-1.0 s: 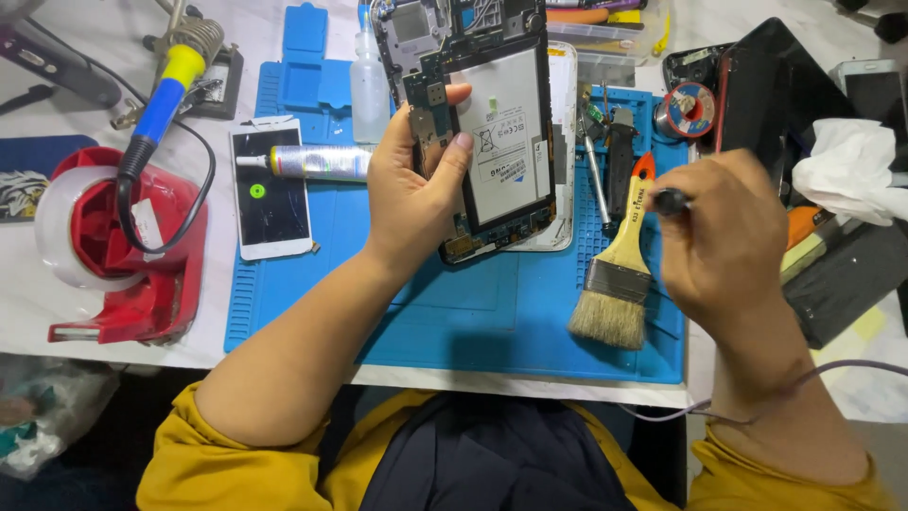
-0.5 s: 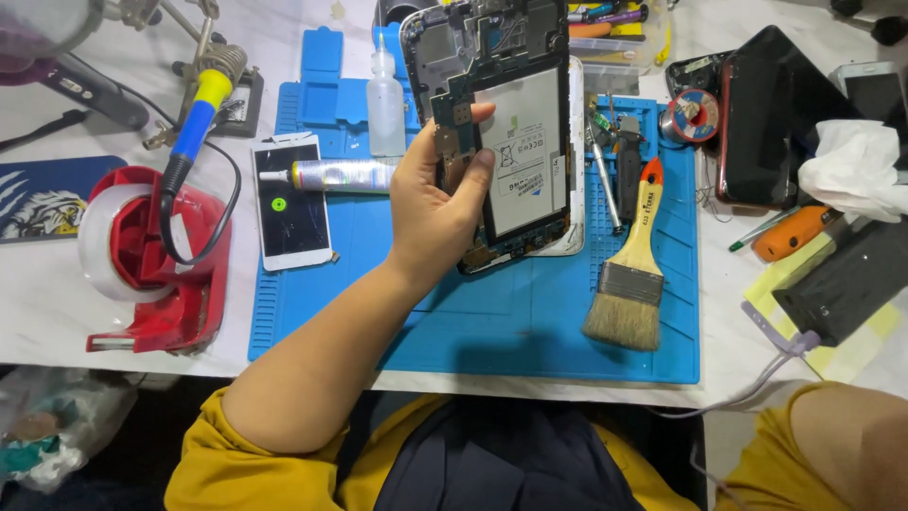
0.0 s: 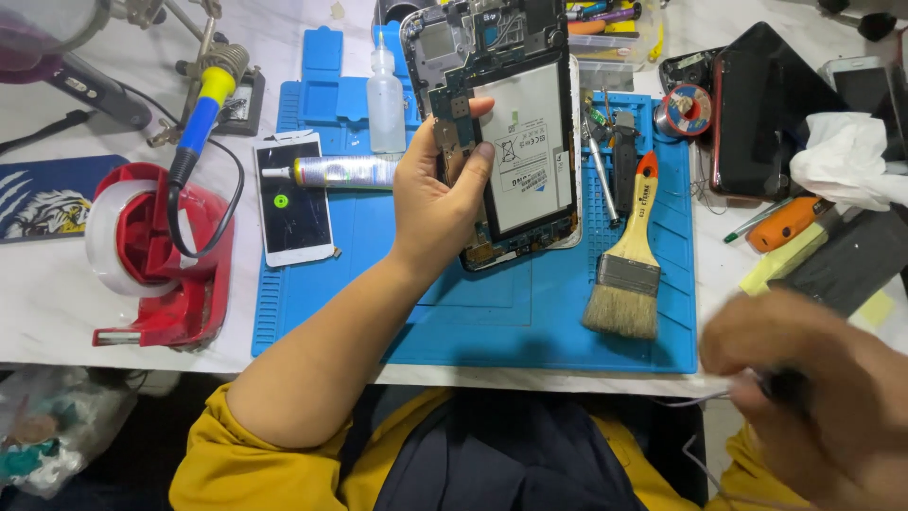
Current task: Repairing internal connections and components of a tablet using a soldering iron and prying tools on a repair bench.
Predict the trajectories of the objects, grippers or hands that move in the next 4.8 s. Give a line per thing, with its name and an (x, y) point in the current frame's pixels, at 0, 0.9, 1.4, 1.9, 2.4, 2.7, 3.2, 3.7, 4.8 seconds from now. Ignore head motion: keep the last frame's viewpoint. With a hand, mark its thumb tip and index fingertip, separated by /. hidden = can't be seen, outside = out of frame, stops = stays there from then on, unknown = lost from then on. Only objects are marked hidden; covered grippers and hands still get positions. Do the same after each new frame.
opened tablet with exposed battery: (495, 119) (500, 128) (507, 134) (498, 124) (499, 130) (499, 131) (500, 132) (501, 131) (440, 98)
precision screwdriver with black cap: (777, 386) (619, 203) (615, 209) (604, 219) (623, 219) (643, 223) (647, 229) (640, 231) (564, 230)
left hand: (481, 154)/(477, 114) (492, 156)/(488, 114) (502, 161)/(502, 121) (487, 155)/(485, 115) (486, 152)/(492, 114) (488, 152)/(492, 116) (487, 151)/(494, 116) (489, 152)/(495, 114) (439, 125)/(427, 83)
right hand: (819, 310)/(797, 300) (604, 217)/(630, 231) (599, 220)/(621, 231) (591, 231)/(613, 240) (609, 233)/(628, 241) (623, 232)/(617, 226) (612, 232)/(631, 215) (608, 232)/(644, 202) (567, 241)/(546, 217)

